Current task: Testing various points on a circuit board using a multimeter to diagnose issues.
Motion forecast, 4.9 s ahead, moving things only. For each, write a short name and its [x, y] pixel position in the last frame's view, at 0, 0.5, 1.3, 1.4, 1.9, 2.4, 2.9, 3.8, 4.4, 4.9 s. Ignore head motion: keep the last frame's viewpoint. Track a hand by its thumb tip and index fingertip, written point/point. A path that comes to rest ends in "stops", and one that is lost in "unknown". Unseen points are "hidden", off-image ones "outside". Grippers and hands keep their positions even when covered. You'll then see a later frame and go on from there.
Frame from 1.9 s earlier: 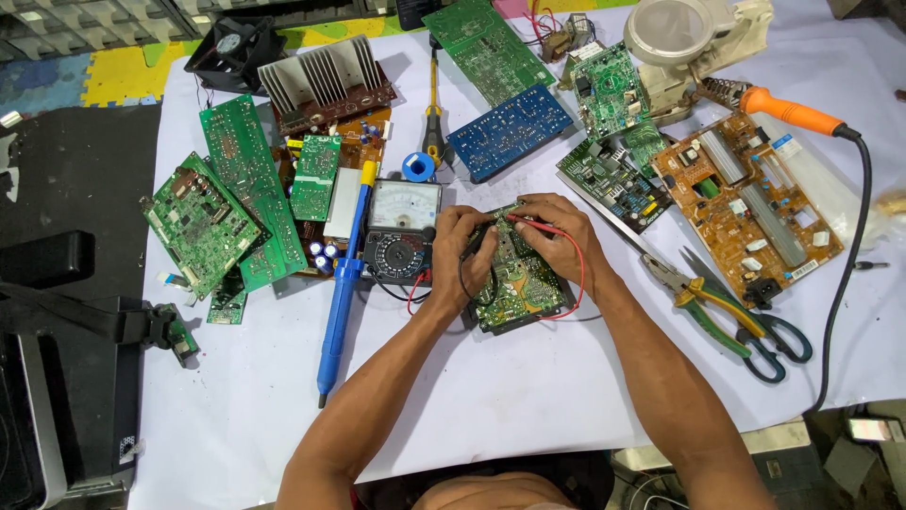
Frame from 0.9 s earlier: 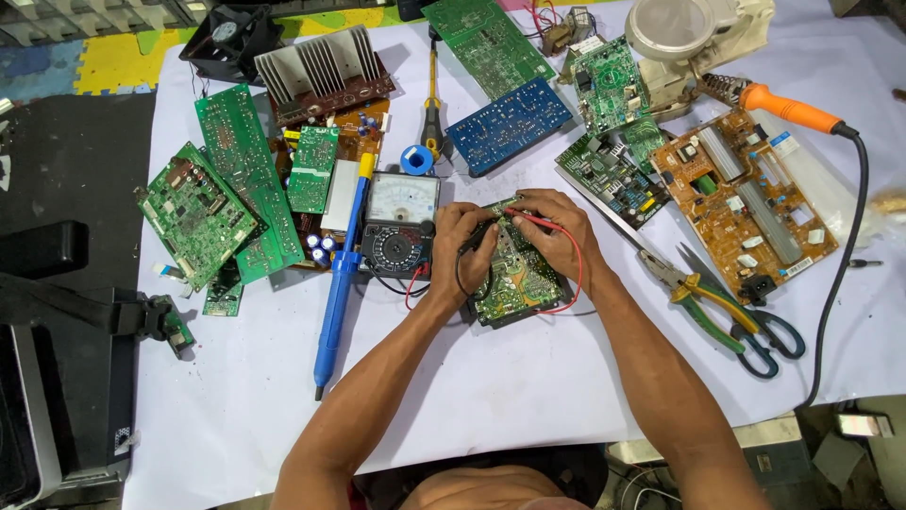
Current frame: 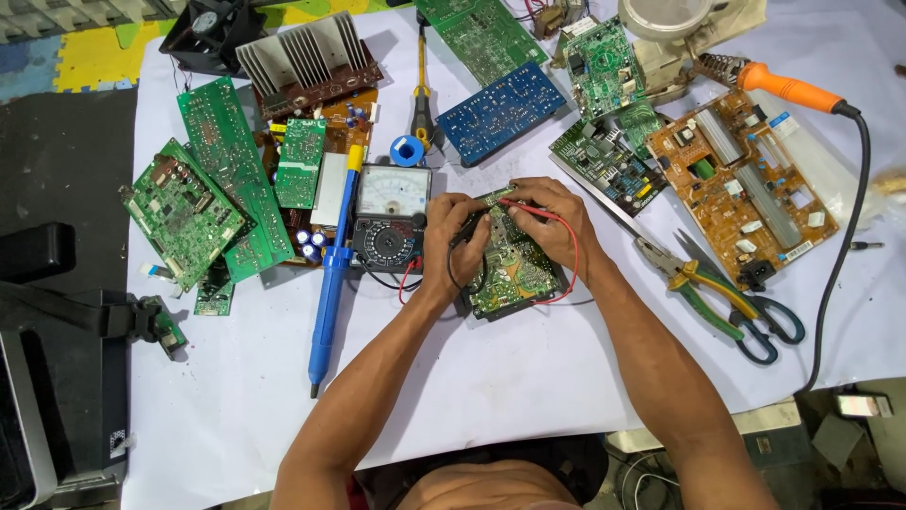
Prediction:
red multimeter probe: [525, 208] [525, 209] [542, 205] [541, 206] [542, 206] [543, 206] [549, 205] stops
left hand: [487, 214]/[486, 209] [488, 217]/[488, 211] [490, 215]/[490, 207] [489, 214]/[488, 205] [490, 218]/[489, 213] [495, 219]/[494, 212] [502, 222]/[500, 212] [505, 230]/[505, 221] [506, 228]/[506, 215] [503, 225]/[504, 212]
right hand: [510, 211]/[506, 196] [510, 209]/[506, 197] [524, 207]/[518, 200] [523, 206]/[518, 200] [526, 209]/[522, 203] [527, 209]/[523, 205] [533, 210]/[530, 206] stops

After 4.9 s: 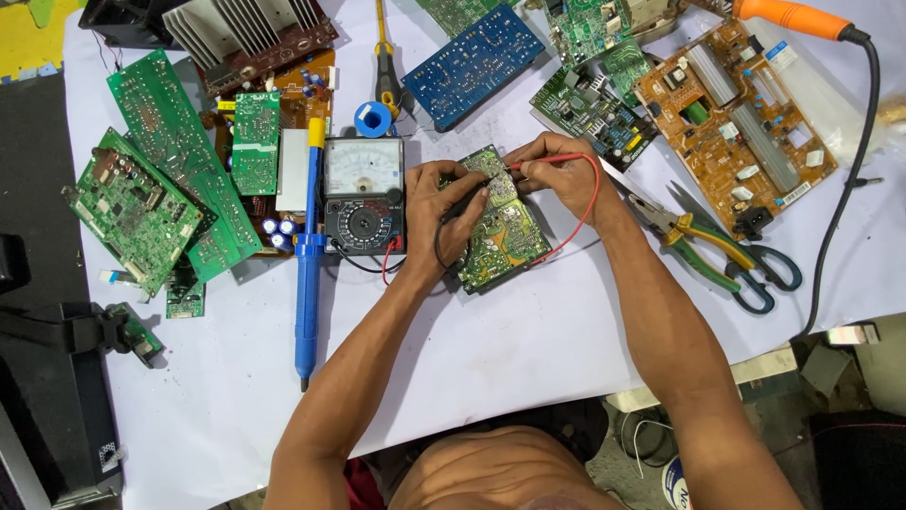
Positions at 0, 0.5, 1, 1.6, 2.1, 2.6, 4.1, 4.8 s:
red multimeter probe: [535, 162] [534, 161] [535, 162] [536, 164] [536, 162] [537, 173] [519, 174] [531, 168]
left hand: [485, 192]/[485, 177] [486, 192]/[485, 180] [487, 191]/[486, 180] [484, 191]/[485, 178] [469, 183]/[470, 172] [481, 193]/[482, 187] [472, 191]/[470, 188] [484, 190]/[485, 181]
right hand: [519, 166]/[519, 164] [520, 168]/[517, 163] [519, 169]/[519, 165] [517, 171]/[516, 167] [524, 168]/[521, 164] [519, 184]/[516, 176] [500, 185]/[497, 171] [518, 175]/[515, 165]

